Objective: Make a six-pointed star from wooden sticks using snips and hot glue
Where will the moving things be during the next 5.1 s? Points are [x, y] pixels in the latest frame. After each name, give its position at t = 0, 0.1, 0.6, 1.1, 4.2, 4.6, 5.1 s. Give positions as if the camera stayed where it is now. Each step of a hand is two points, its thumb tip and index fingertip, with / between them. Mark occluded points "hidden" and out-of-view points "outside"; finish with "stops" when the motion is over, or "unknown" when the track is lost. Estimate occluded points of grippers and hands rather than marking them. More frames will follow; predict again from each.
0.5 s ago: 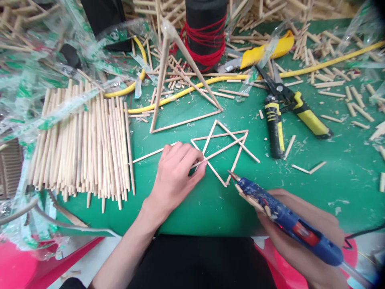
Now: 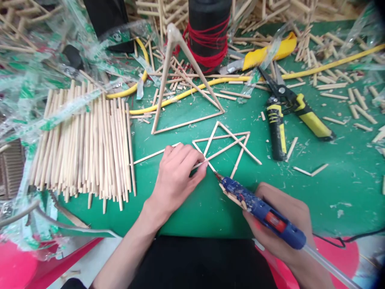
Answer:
blue hot glue gun: [262, 212] [261, 211] [260, 211] [264, 212] hidden [377, 117] [362, 118]
single wooden stick: [220, 152] [220, 152] [218, 150] [218, 151] [203, 91] [205, 93] [206, 94]
left hand: [204, 159]/[201, 166] [204, 160]/[202, 167] [202, 158]/[200, 166] [201, 157]/[200, 166] [182, 97]/[192, 108] [184, 99]/[195, 110] [183, 101]/[196, 110]

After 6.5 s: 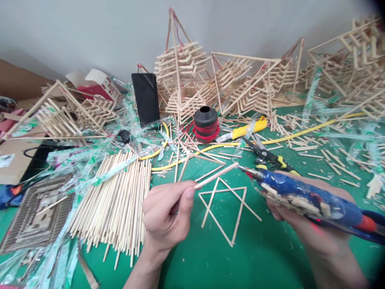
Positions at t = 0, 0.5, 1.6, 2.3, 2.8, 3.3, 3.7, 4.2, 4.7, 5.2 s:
blue hot glue gun: [308, 201] [315, 196] [311, 195] [318, 190] [318, 197] [318, 206] [318, 214] [316, 213] stops
single wooden stick: [206, 181] [207, 185] [206, 183] [166, 172] [199, 200] [195, 198] [197, 193] stops
left hand: [192, 186]/[202, 190] [192, 188]/[201, 191] [193, 188]/[202, 193] [178, 184]/[187, 190] [198, 206]/[203, 218] [185, 196]/[193, 210] [188, 193]/[196, 205] [188, 192]/[197, 206] stops
right hand: [262, 200]/[286, 217] [276, 198]/[282, 218] [272, 198]/[283, 221] [275, 194]/[275, 206] unknown

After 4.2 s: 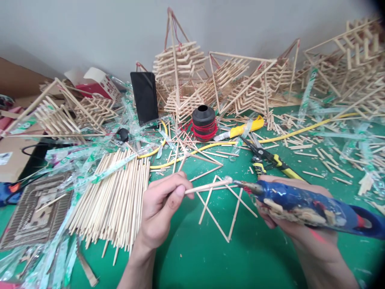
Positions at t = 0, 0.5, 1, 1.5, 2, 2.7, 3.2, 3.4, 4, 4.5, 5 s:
blue hot glue gun: [306, 206] [302, 205] [305, 205] [294, 199] [284, 203] [274, 202] [273, 203] [273, 203] [272, 205] [273, 205] [276, 206]
single wooden stick: [194, 190] [194, 190] [196, 190] [171, 170] [170, 174] [156, 174] [156, 174] [156, 175] [156, 174] [160, 171] [163, 171]
left hand: [185, 188]/[194, 202] [184, 188]/[194, 202] [186, 188]/[195, 203] [172, 182]/[179, 195] [184, 185]/[184, 183] [177, 174]/[171, 174] [177, 176]/[172, 176] [178, 176]/[171, 175] [175, 175]/[171, 175] [174, 175]/[171, 171] [173, 172]/[171, 168]
right hand: [273, 213]/[276, 224] [264, 211]/[275, 221] [270, 211]/[277, 222] [252, 205]/[270, 220] [245, 212]/[263, 221] [238, 210]/[260, 217] [234, 210]/[260, 218] [235, 210]/[261, 217] [238, 205]/[261, 217] [240, 205]/[264, 221] [243, 205]/[269, 222]

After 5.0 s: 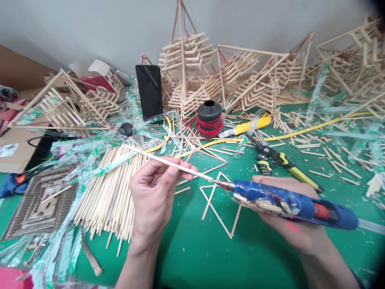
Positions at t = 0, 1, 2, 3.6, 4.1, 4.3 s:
blue hot glue gun: [284, 203] [287, 208] [305, 177] [347, 205] stops
single wooden stick: [170, 164] [172, 163] [156, 168] [235, 219] [229, 228] [228, 225]
left hand: [180, 165]/[178, 162] [184, 169]/[179, 162] [172, 184]/[177, 181] [217, 220]/[221, 214] [222, 234]/[224, 219] [216, 227]/[221, 223]
right hand: [249, 202]/[276, 218] [253, 209]/[268, 221] [271, 184]/[278, 186] [255, 249]/[243, 235] [234, 230]/[230, 227] [238, 225]/[235, 224]

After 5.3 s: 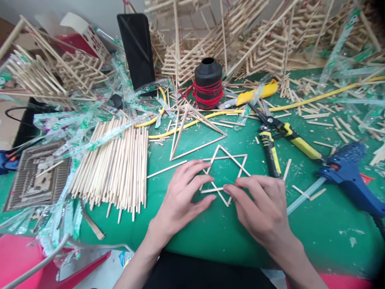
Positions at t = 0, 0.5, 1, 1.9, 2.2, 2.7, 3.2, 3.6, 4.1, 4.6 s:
single wooden stick: [223, 189] [223, 189] [222, 188] [232, 187] [231, 188] [231, 188] [230, 188] stops
left hand: [214, 194]/[214, 183] [210, 189]/[212, 191] [209, 187]/[211, 191] [209, 188]/[212, 190] [209, 187]/[211, 191] [210, 188]/[213, 185] [209, 188]/[211, 191] stops
right hand: [231, 188]/[226, 188] [231, 188]/[226, 188] [231, 189]/[225, 189] [270, 187]/[272, 179] [253, 188]/[253, 187] [256, 188]/[258, 180] [252, 189]/[250, 187] [250, 188]/[247, 187] stops

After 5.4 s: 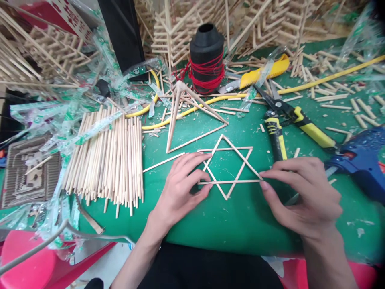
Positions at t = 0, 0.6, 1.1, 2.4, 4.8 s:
single wooden stick: [229, 182] [229, 182] [231, 183] [216, 184] [229, 177]
left hand: [210, 181]/[210, 183] [210, 181]/[215, 160] [209, 180]/[215, 157] [212, 180]/[215, 155] [160, 165]/[165, 158]
right hand: [261, 180]/[261, 178] [254, 181]/[254, 166] [251, 182]/[250, 170] [216, 165]/[217, 162] unknown

